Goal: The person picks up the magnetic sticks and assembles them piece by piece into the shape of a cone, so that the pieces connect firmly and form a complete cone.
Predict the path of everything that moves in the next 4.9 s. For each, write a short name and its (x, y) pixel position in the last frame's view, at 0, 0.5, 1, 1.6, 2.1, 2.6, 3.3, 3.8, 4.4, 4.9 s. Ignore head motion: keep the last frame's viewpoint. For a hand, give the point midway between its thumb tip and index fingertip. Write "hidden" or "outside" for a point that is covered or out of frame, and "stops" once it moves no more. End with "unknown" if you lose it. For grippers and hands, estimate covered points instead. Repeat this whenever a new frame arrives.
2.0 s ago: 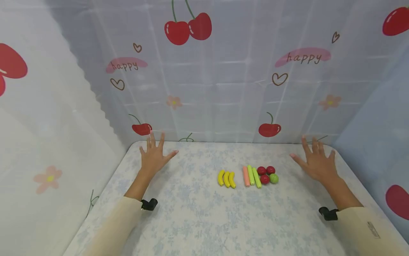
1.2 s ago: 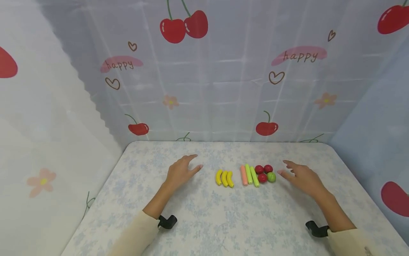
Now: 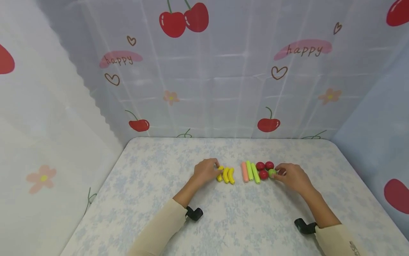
yellow curved magnetic stick: (219, 174) (219, 174) (215, 173) (216, 182) (218, 184) (223, 188) (228, 195) (228, 197) (229, 208) (226, 210)
green magnetic ball: (272, 173) (272, 173) (274, 173) (276, 177) (263, 179) (249, 178) (242, 185) (240, 187) (236, 193) (234, 195)
left hand: (222, 170) (222, 173) (220, 172) (221, 178) (225, 181) (228, 186) (234, 193) (235, 195) (235, 200) (232, 202)
right hand: (275, 175) (275, 175) (277, 176) (278, 180) (265, 182) (252, 181) (244, 187) (242, 189) (238, 193) (236, 196)

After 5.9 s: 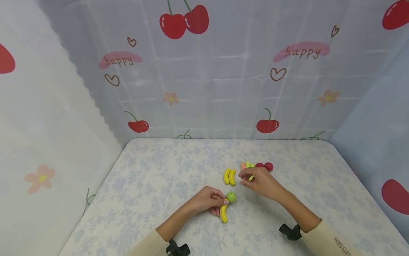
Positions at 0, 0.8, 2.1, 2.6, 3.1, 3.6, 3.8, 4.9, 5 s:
yellow curved magnetic stick: (223, 211) hidden (223, 211) (224, 208) (225, 204) (226, 203) (225, 204) (229, 213) (229, 214)
yellow curved magnetic stick: (231, 177) (231, 178) (234, 176) (237, 176) (239, 179) (238, 182) (238, 182) (233, 187) (232, 188)
green magnetic ball: (231, 197) hidden (230, 196) (227, 191) (225, 188) (224, 188) (225, 188) (223, 198) (222, 200)
right hand: (242, 182) (235, 177) (237, 178) (239, 178) (240, 182) (239, 184) (239, 184) (234, 189) (233, 189)

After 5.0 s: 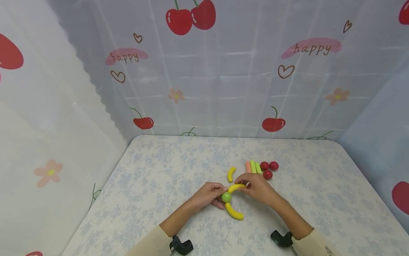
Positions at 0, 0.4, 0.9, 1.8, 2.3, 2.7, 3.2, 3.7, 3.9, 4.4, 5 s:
red magnetic ball: (273, 166) (273, 166) (273, 166) (273, 166) (273, 166) (274, 166) (275, 168) (276, 166) (272, 165) (255, 171) (243, 181)
right hand: (238, 188) (236, 189) (234, 190) (263, 163) (273, 161) (273, 166) (275, 169) (275, 166) (272, 165) (256, 172) (244, 183)

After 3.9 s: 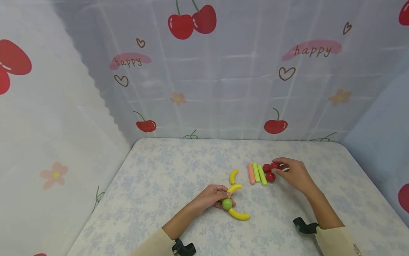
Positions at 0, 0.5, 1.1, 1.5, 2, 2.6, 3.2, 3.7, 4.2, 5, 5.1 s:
yellow curved magnetic stick: (239, 215) (239, 214) (239, 214) (241, 214) (243, 220) (244, 225) (241, 224) stops
yellow curved magnetic stick: (233, 188) (233, 188) (232, 187) (232, 189) (228, 197) (225, 204) (221, 206) stops
green magnetic ball: (228, 203) (227, 203) (227, 203) (229, 205) (229, 213) (228, 220) (225, 220) stops
red magnetic ball: (275, 167) (257, 173) (245, 183) (244, 184) (240, 189) (235, 193) (231, 195) stops
right hand: (275, 167) (258, 174) (246, 185) (245, 186) (241, 190) (237, 193) (242, 183) (236, 176) (234, 180) (237, 181) (238, 182)

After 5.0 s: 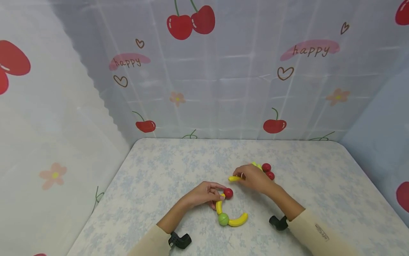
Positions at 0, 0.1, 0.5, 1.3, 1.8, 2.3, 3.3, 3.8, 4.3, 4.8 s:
yellow curved magnetic stick: (240, 221) (240, 221) (240, 218) (241, 215) (242, 214) (243, 216) (242, 215) (245, 212) (249, 206) (248, 203)
yellow curved magnetic stick: (219, 204) (219, 204) (219, 202) (220, 201) (220, 201) (220, 203) (220, 203) (221, 211) (230, 219) (233, 220)
yellow curved magnetic stick: (237, 178) (238, 179) (240, 183) (240, 187) (240, 187) (239, 189) (240, 190) (232, 189) (224, 192) (222, 195)
green magnetic ball: (223, 220) (223, 219) (224, 217) (226, 215) (226, 215) (228, 217) (228, 216) (234, 220) (246, 219) (247, 216)
red magnetic ball: (228, 193) (228, 193) (227, 191) (227, 189) (227, 189) (226, 191) (227, 191) (221, 195) (220, 206) (221, 209)
left hand: (227, 194) (227, 194) (227, 192) (227, 191) (228, 191) (227, 191) (240, 186) (232, 188) (227, 194) (226, 196)
right hand: (237, 180) (238, 182) (241, 186) (240, 189) (239, 188) (240, 190) (249, 213) (248, 209) (248, 202) (247, 199)

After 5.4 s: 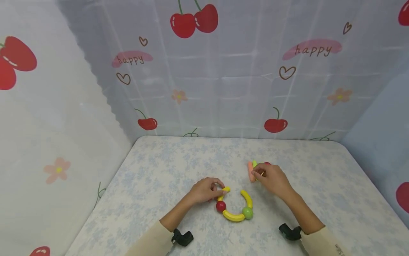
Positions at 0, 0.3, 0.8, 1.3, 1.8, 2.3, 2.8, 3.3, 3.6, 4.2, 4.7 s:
red magnetic ball: (270, 175) (270, 175) (270, 175) (269, 174) (272, 172) (268, 169) (252, 178) (239, 184) (235, 186) stops
right hand: (255, 174) (263, 169) (268, 170) (267, 174) (268, 176) (265, 172) (251, 179) (239, 185) (234, 187) (235, 187) (247, 193)

